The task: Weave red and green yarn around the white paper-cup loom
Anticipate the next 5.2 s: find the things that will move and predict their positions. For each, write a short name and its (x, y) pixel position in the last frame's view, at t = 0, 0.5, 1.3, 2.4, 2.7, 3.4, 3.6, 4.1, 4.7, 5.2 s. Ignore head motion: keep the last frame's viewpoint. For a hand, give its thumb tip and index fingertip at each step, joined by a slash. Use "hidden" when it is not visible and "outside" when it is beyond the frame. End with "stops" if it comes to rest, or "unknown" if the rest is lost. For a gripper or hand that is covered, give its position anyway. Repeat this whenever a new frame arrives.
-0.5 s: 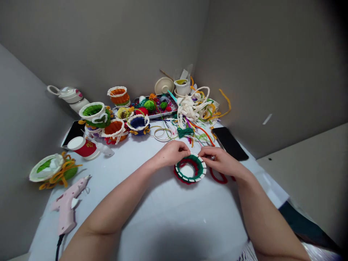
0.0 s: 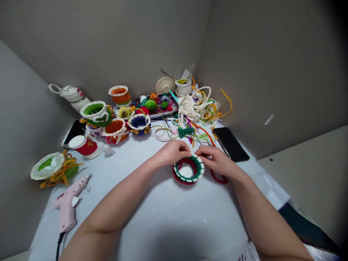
right hand: (197, 157)/(195, 160) (198, 158)/(196, 161) (201, 157)/(200, 161) (200, 157)/(200, 159) (202, 157)/(203, 160) (195, 158)/(195, 163) (196, 157)/(196, 161) (197, 158)/(197, 163) (202, 158)/(200, 160) (202, 155)/(204, 160)

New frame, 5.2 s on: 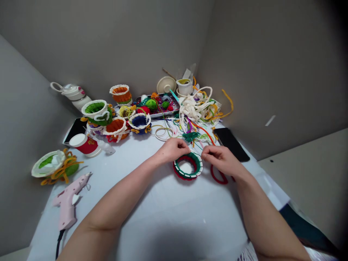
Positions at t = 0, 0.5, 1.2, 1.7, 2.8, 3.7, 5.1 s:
right hand: (203, 155)/(204, 160) (204, 156)/(200, 158) (198, 158)/(194, 160) (202, 155)/(200, 157) (200, 159)/(198, 162) (198, 155)/(195, 158) (201, 158)/(200, 159)

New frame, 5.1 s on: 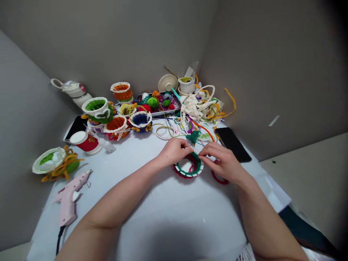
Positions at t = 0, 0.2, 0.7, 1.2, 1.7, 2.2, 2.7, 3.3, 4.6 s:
left hand: (192, 149)/(191, 153) (191, 149)/(189, 152) (191, 148)/(189, 150) (192, 140)/(188, 149) (191, 153)/(188, 152) stops
right hand: (202, 158)/(201, 159) (205, 157)/(204, 160) (201, 158)/(200, 162) (205, 154)/(199, 153) (191, 146)/(192, 150) (191, 148)/(192, 151) (188, 146)/(190, 150) (192, 147)/(192, 151) (195, 148)/(197, 153)

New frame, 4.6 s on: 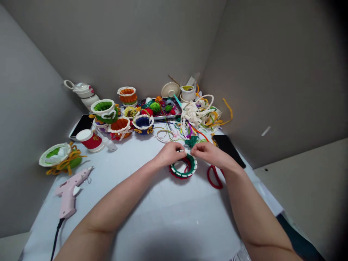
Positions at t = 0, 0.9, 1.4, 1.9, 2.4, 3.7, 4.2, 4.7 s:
left hand: (187, 155)/(185, 155) (189, 155)/(187, 155) (188, 155)/(186, 153) (191, 156)/(190, 157) (190, 153)/(188, 153) (180, 151)/(180, 151) (175, 149)/(176, 148) (185, 149)/(179, 150)
right hand: (192, 152)/(194, 156) (193, 147)/(192, 151) (194, 153)/(195, 156) (194, 156)/(195, 159) (192, 148)/(193, 154) (191, 163)/(181, 154) (189, 155)/(192, 162) (188, 156)/(192, 163)

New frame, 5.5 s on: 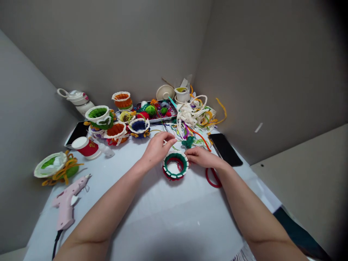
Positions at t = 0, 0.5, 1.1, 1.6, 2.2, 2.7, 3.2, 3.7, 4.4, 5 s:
left hand: (176, 140)/(175, 140) (182, 158)/(185, 154) (182, 152)/(181, 153) (182, 151)/(183, 151) (179, 153)/(180, 153) (186, 157)/(188, 154) (183, 151)/(183, 152) (183, 150)/(182, 153) (181, 151)/(181, 154) (185, 156)/(185, 156)
right hand: (185, 158)/(187, 164) (185, 157)/(187, 163) (187, 153)/(185, 156) (191, 155)/(187, 157) (188, 157)/(185, 159) (185, 155)/(187, 159) (189, 153)/(188, 155) (191, 157)/(191, 159) (190, 158)/(188, 162) (188, 153)/(189, 157)

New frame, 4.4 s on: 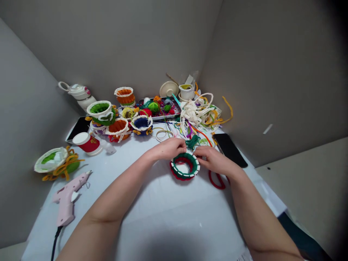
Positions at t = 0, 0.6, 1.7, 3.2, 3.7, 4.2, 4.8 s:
paper-cup loom woven with red and green yarn: (184, 165) (184, 167) (183, 164) (184, 162) (185, 164) (183, 158) (183, 159)
left hand: (185, 151)/(185, 153) (189, 156)/(188, 156) (187, 159)/(185, 159) (188, 153)/(187, 155) (193, 159)/(191, 158) (188, 152)/(187, 152) (190, 153)/(188, 152)
right hand: (194, 158)/(192, 162) (193, 153)/(193, 157) (191, 153)/(191, 156) (195, 151)/(196, 155) (194, 153)/(195, 156) (194, 147)/(196, 152) (192, 148)/(193, 152)

